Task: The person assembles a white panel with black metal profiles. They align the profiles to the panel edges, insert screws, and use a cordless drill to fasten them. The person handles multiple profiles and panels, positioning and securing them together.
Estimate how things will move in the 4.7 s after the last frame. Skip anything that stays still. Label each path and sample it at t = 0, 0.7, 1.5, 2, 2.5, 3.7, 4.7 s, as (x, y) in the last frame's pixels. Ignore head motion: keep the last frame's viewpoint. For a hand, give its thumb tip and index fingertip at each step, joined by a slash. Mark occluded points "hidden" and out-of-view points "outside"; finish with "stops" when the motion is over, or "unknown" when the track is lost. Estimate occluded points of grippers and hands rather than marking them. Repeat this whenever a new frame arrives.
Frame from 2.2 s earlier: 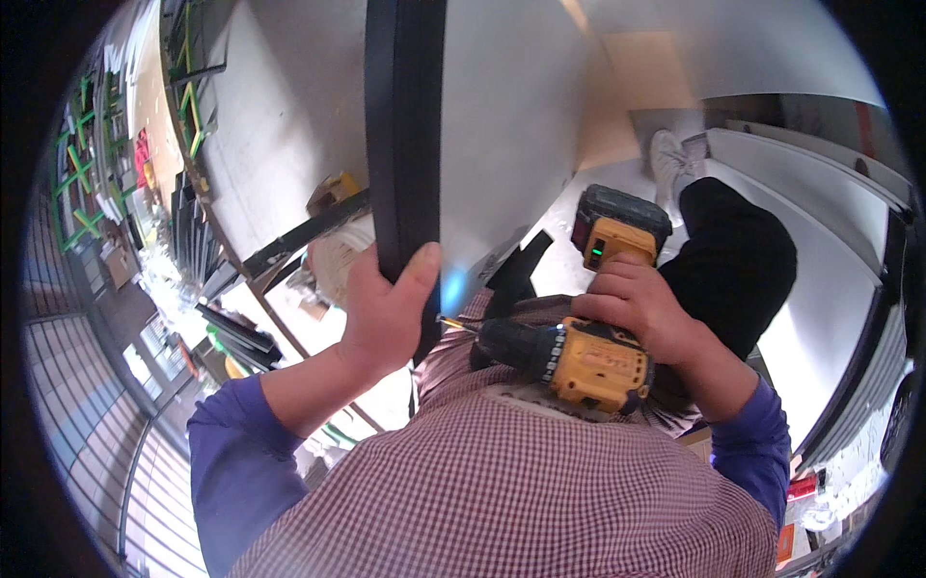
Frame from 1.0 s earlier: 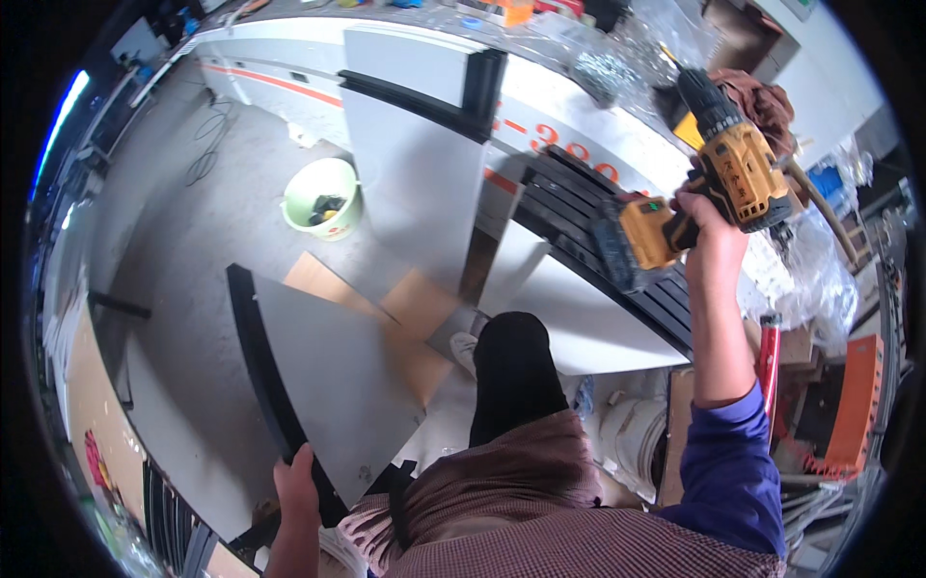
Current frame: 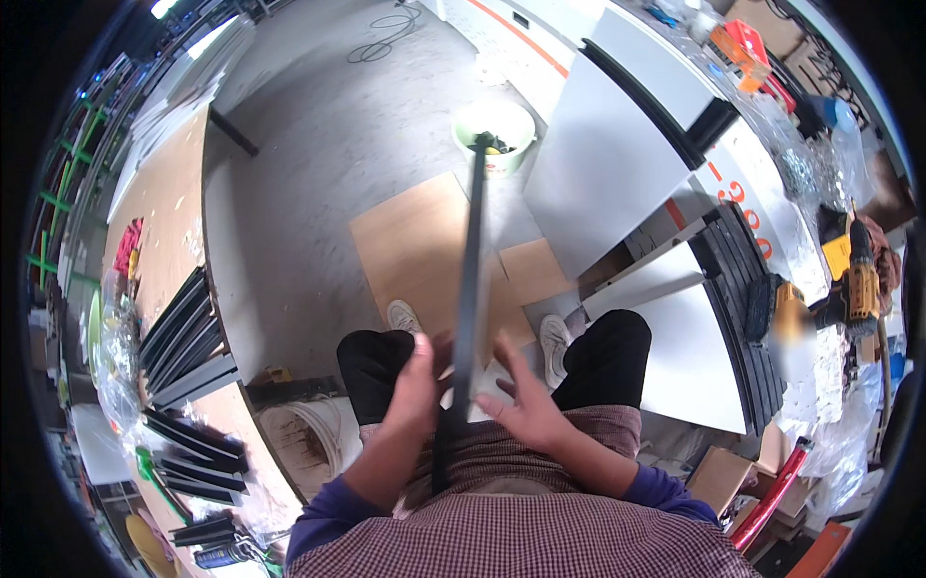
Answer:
white panel with black edge profile: (469, 296) (558, 285) (579, 158) (594, 167) (601, 173) stops
left hand: (419, 336)/(452, 333) (525, 363)/(536, 372) (520, 350)/(526, 354) (518, 359)/(524, 360) (530, 391)/(529, 377) (555, 413)/(550, 402) (551, 415)/(550, 401)
right hand: (478, 397)/(504, 338) (594, 312)/(593, 294) (621, 125)/(617, 113) (645, 137)/(648, 113) (441, 388)/(447, 379) (428, 435)/(401, 406) (429, 431)/(403, 413)

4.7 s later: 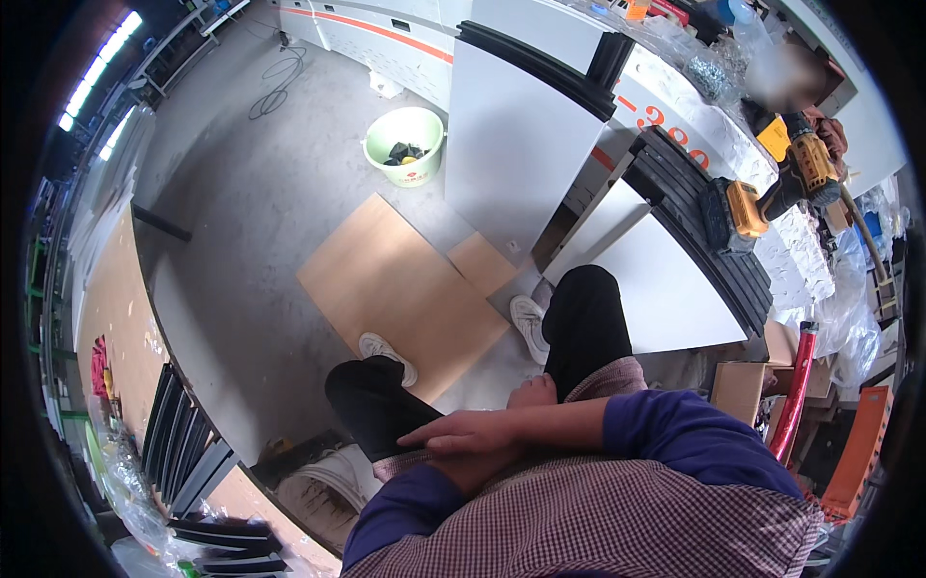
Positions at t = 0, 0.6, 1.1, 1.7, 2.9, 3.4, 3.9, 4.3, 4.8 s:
white panel with black edge profile: (514, 144) (514, 144) (514, 144) (515, 132) (331, 217) (290, 256) (260, 186) (355, 202) (347, 288)
left hand: (548, 391)/(543, 378) (547, 395)/(542, 378) (547, 394)/(542, 378) (464, 376)/(444, 346) (238, 252)/(241, 253) (127, 288)/(144, 276) (301, 235)/(239, 210) (225, 341)/(237, 333) (176, 357)/(206, 357)
right hand: (432, 448)/(402, 439) (432, 456)/(400, 445) (434, 442)/(409, 430) (566, 159)/(583, 157) (469, 206)/(474, 195) (460, 235)/(475, 207) (424, 269)/(417, 239) (508, 190)/(497, 151) (422, 95)/(403, 92)

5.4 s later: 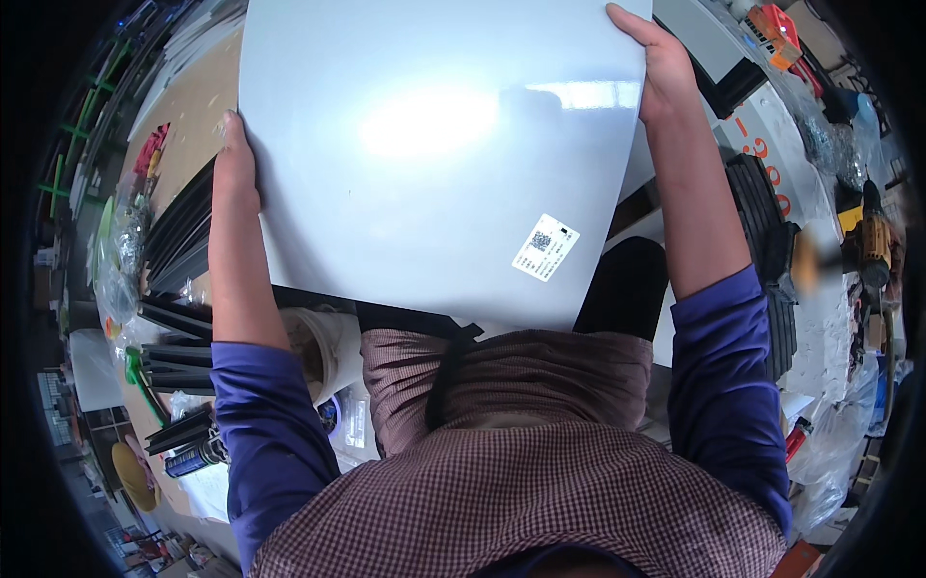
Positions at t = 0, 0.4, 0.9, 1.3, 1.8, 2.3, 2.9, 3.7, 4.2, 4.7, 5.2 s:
white panel with black edge profile: (441, 144) (438, 144) (448, 147) (447, 154) (442, 154) (451, 154) (451, 159) (456, 164) (455, 154) (482, 2) (471, 144)
left hand: (232, 108)/(258, 133) (231, 106)/(255, 131) (241, 106)/(262, 131) (240, 103)/(256, 129) (242, 92)/(259, 116) (251, 74)/(263, 101) (254, 69)/(264, 94) (262, 67)/(268, 90) (258, 73)/(267, 93) (285, 125)/(299, 128) (414, 106)/(432, 111)
right hand: (613, 10)/(575, 0) (620, 22)/(600, 21) (619, 28)/(596, 27) (617, 26)/(578, 12) (620, 28)/(597, 30) (626, 38)/(606, 38) (628, 45)/(607, 45) (622, 50)/(605, 53) (612, 54)/(598, 51) (554, 136)/(548, 121) (570, 194)/(569, 172)

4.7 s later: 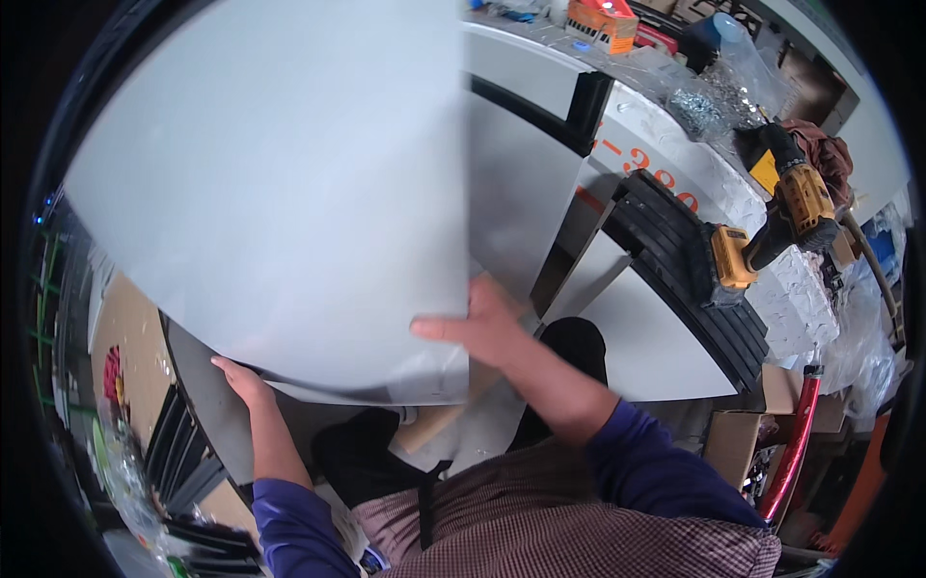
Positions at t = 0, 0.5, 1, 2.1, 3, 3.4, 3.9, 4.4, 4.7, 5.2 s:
white panel with black edge profile: (297, 202) (370, 315) (427, 253) (516, 191) stops
left hand: (211, 355)/(226, 346) (316, 277)/(335, 273) (383, 207)/(398, 209) (471, 240)/(468, 234) (389, 510)/(401, 515) (307, 529)/(307, 514) (171, 345)/(154, 343) (172, 346)/(159, 349) stops
right hand: (412, 324)/(407, 299) (478, 321)/(469, 298) (503, 286)/(506, 268) (513, 293)/(521, 294) (458, 349)/(466, 357) (477, 364)/(479, 369) (425, 351)/(431, 357) (140, 234)/(145, 249) (127, 215)/(136, 223) (132, 221)/(138, 228)

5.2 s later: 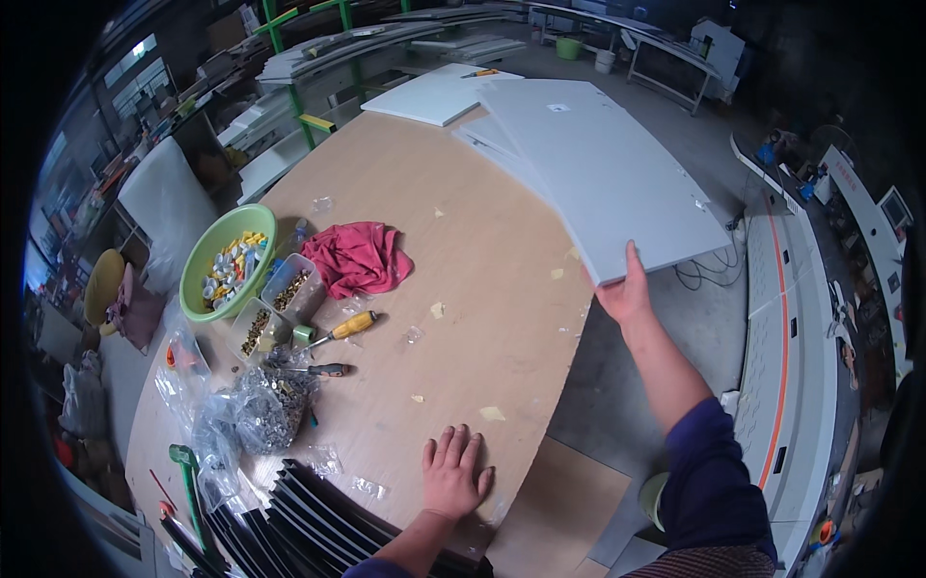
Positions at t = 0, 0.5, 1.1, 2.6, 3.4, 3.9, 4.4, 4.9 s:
plain white panel with label and hinge holes: (600, 173) (639, 235) (680, 474) outside outside outside outside outside
left hand: (490, 469)/(477, 436) (484, 466)/(471, 432) outside/(577, 565) outside outside outside outside outside
right hand: (619, 248)/(605, 248) (677, 376)/(670, 346) outside unknown

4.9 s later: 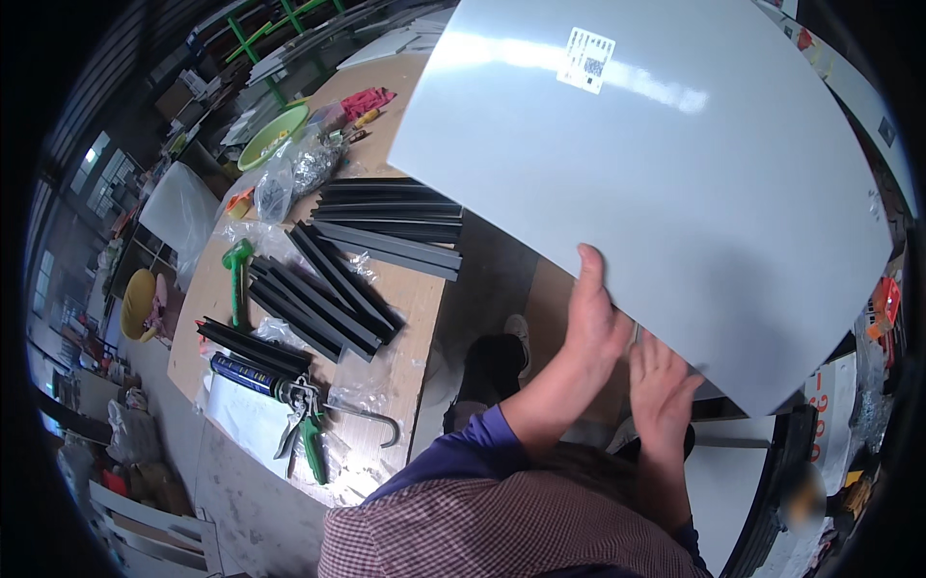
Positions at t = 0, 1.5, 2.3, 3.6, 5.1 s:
plain white panel with label and hinge holes: (666, 173) (669, 238) (672, 243) (757, 284) (702, 298)
left hand: (580, 249)/(617, 228) (551, 333)/(582, 315) (550, 333)/(579, 313) (578, 313)/(553, 292) (541, 338)/(564, 331)
right hand: (707, 375)/(677, 325) (797, 295)/(780, 290) (801, 296)/(786, 290) (809, 389)/(814, 366) (860, 333)/(853, 312)

